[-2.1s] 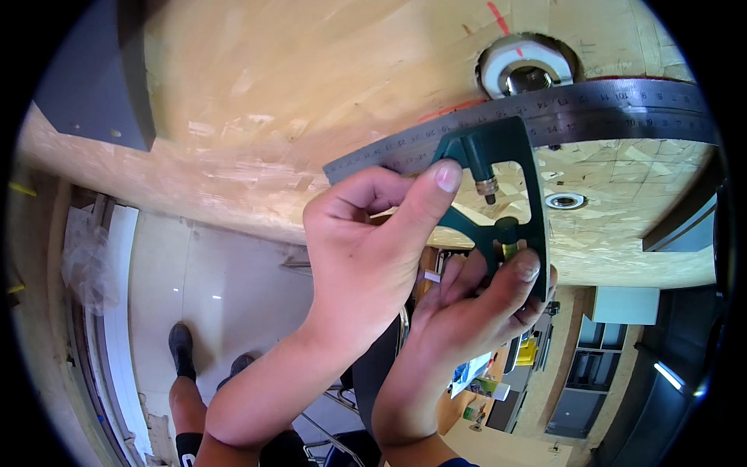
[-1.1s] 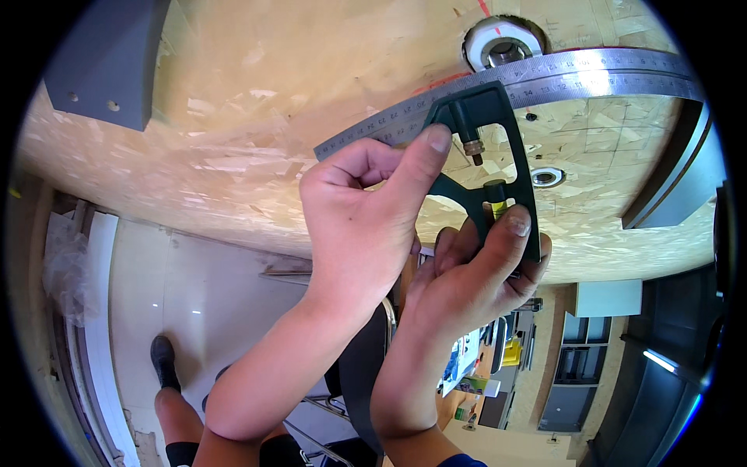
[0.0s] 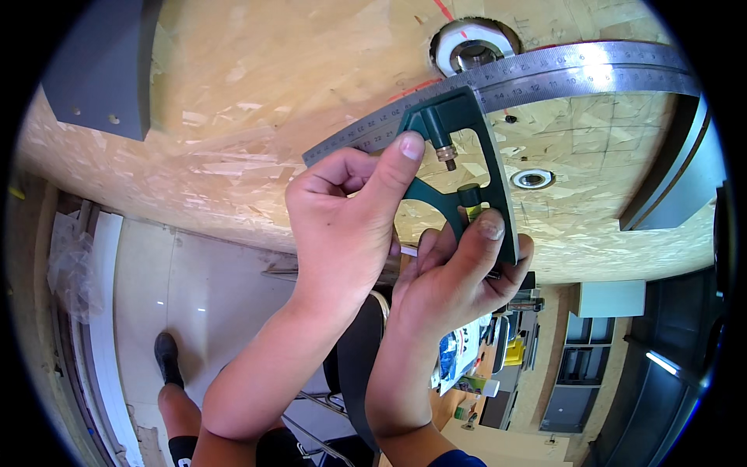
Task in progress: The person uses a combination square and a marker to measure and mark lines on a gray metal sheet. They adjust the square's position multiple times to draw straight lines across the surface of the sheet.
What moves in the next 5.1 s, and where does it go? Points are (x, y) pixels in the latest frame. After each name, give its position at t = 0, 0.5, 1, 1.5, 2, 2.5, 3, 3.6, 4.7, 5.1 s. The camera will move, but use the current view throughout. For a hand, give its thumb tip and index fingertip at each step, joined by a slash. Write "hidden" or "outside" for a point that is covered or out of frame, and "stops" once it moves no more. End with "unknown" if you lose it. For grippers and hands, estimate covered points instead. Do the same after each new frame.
combination square with green head and steel ruler: (455, 105) (453, 106) (444, 112) (117, 230) (94, 39) (101, 32) (98, 41) (113, 41) (262, 249) (480, 170)
white marker pen: (410, 251) (409, 253) (406, 253) (271, 356) (116, 274) (109, 234) (107, 231) (115, 234) (477, 271) (530, 273)
left hand: (406, 138)/(399, 188) (405, 135)/(398, 189) (400, 140)/(391, 197) (73, 282)/(74, 303) unknown
right hand: (479, 209)/(479, 253) (475, 214)/(477, 255) (471, 222)/(468, 261) (198, 329)/(210, 298) (51, 209)/(56, 185) (57, 178)/(59, 166) (58, 180)/(57, 176) (64, 182)/(60, 183) (313, 327)/(313, 308) (515, 239)/(508, 227)

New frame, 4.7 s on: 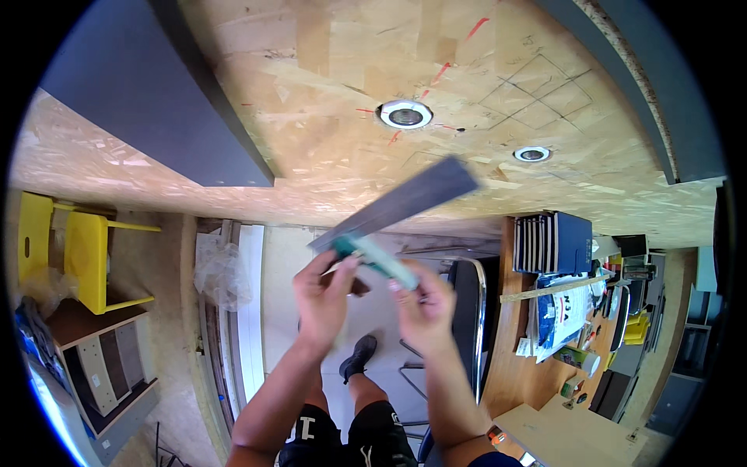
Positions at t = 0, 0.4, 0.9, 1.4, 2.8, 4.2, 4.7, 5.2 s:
combination square with green head and steel ruler: (360, 236) (491, 158) (462, 161) (460, 138) (463, 117) outside outside outside
white marker pen: (486, 238) (555, 238) (517, 232) (506, 220) (490, 201) hidden outside outside
left hand: (351, 258)/(357, 256) (480, 189)/(486, 189) (454, 186)/(460, 191) (453, 167)/(459, 174) (456, 157)/(435, 183) outside outside outside
right hand: (392, 281)/(391, 268) (534, 209)/(532, 199) (505, 194)/(507, 182) (507, 175)/(513, 170) (515, 154)/(534, 153) outside outside outside

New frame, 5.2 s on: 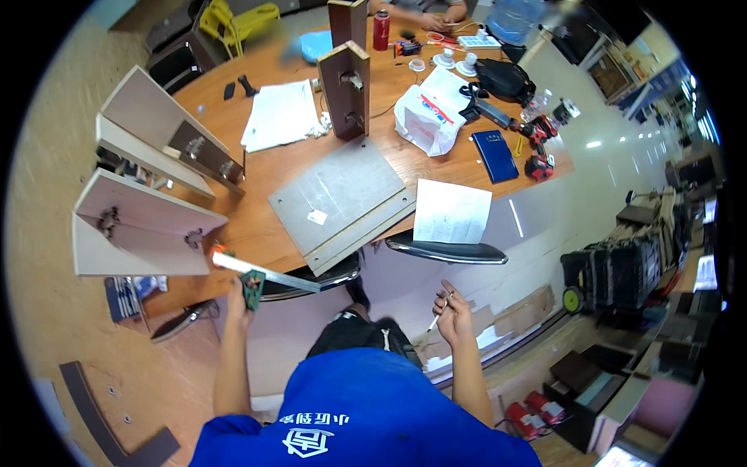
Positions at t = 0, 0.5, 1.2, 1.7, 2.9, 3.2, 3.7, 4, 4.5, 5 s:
combination square with green head and steel ruler: (257, 277) (264, 252) (277, 258) (279, 225) (282, 242) (283, 242) (283, 241) (282, 240) (280, 236) (270, 230)
white marker pen: (439, 315) (455, 229) (403, 205) (348, 215) (329, 228) (330, 226) (330, 225) (330, 225) (329, 225) (319, 211)
left hand: (235, 275)/(248, 275) (245, 259)/(258, 255) (260, 269)/(271, 265) (264, 238)/(273, 235) (276, 262)/(283, 263) (283, 256)/(286, 264) (284, 257)/(287, 264) (284, 256)/(286, 263) (283, 250)/(284, 253) (267, 241)/(269, 242)
right hand: (450, 294)/(445, 279) (453, 217)/(440, 214) (392, 192)/(383, 201) (336, 222)/(335, 205) (325, 232)/(315, 223) (326, 230)/(316, 221) (326, 229)/(316, 221) (327, 228)/(317, 220) (326, 229)/(316, 220) (307, 218)/(309, 215)

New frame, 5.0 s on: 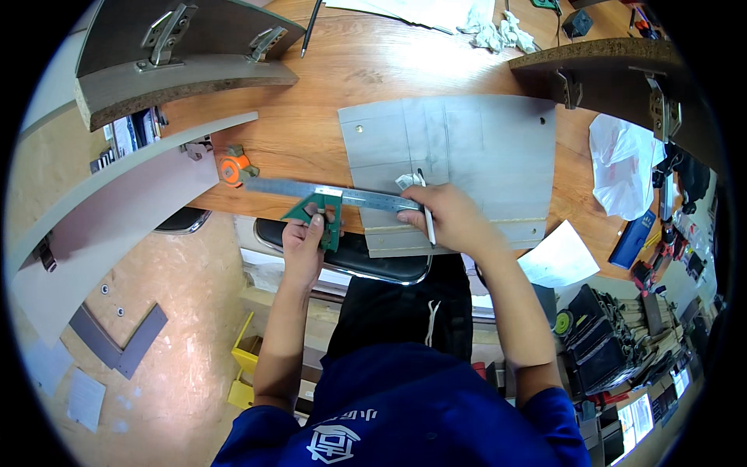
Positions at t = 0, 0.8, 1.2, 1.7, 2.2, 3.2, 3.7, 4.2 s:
combination square with green head and steel ruler: (330, 198) (321, 220) (325, 220) (330, 225) (341, 232) (343, 229) (346, 226) (349, 226)
white marker pen: (427, 211) (419, 233) (419, 238) (416, 242) (395, 246) (391, 244) (393, 240) (396, 240)
left hand: (320, 217)/(322, 211) (306, 230)/(322, 228) (303, 229)/(322, 230) (309, 229)/(329, 232) (324, 238)/(336, 245) (323, 234)/(335, 240) (326, 231)/(339, 240) (336, 233)/(340, 243)
right hand: (403, 216)/(407, 203) (386, 231)/(396, 230) (386, 238)/(398, 239) (385, 242)/(395, 244) (368, 256)/(384, 237) (365, 255)/(395, 238) (367, 252)/(396, 237) (371, 252)/(399, 239)

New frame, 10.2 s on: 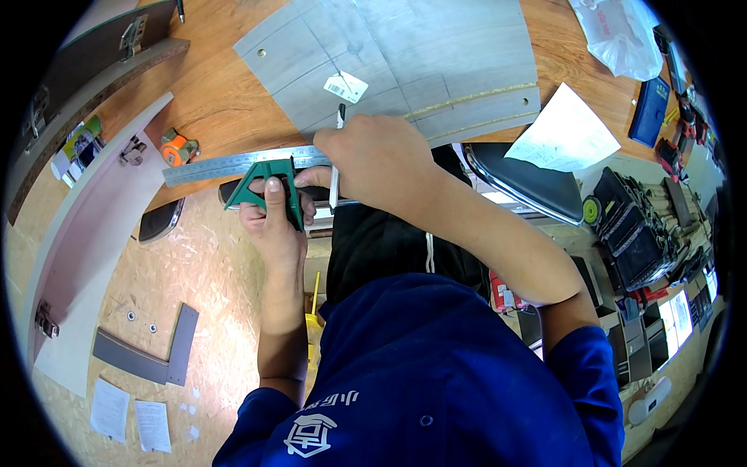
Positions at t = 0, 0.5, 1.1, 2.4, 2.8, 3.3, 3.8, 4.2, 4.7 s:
combination square with green head and steel ruler: (279, 163) (280, 160) (282, 158) outside outside outside outside (289, 23) (291, 86)
white marker pen: (336, 160) (339, 157) (341, 154) (389, 48) (400, 83) (389, 92) (393, 66) (376, 51) (373, 102)
left hand: (273, 174)/(278, 179) (274, 171)/(278, 184) (276, 172)/(282, 184) outside outside outside outside (282, 45)/(284, 42) (270, 96)/(298, 108)
right hand: (305, 185)/(346, 157) (308, 182)/(348, 155) (309, 181)/(348, 154) (366, 58)/(361, 25) (388, 83)/(372, 69) (384, 94)/(366, 83) (370, 71)/(359, 46) (328, 51)/(341, 51) (329, 101)/(347, 92)

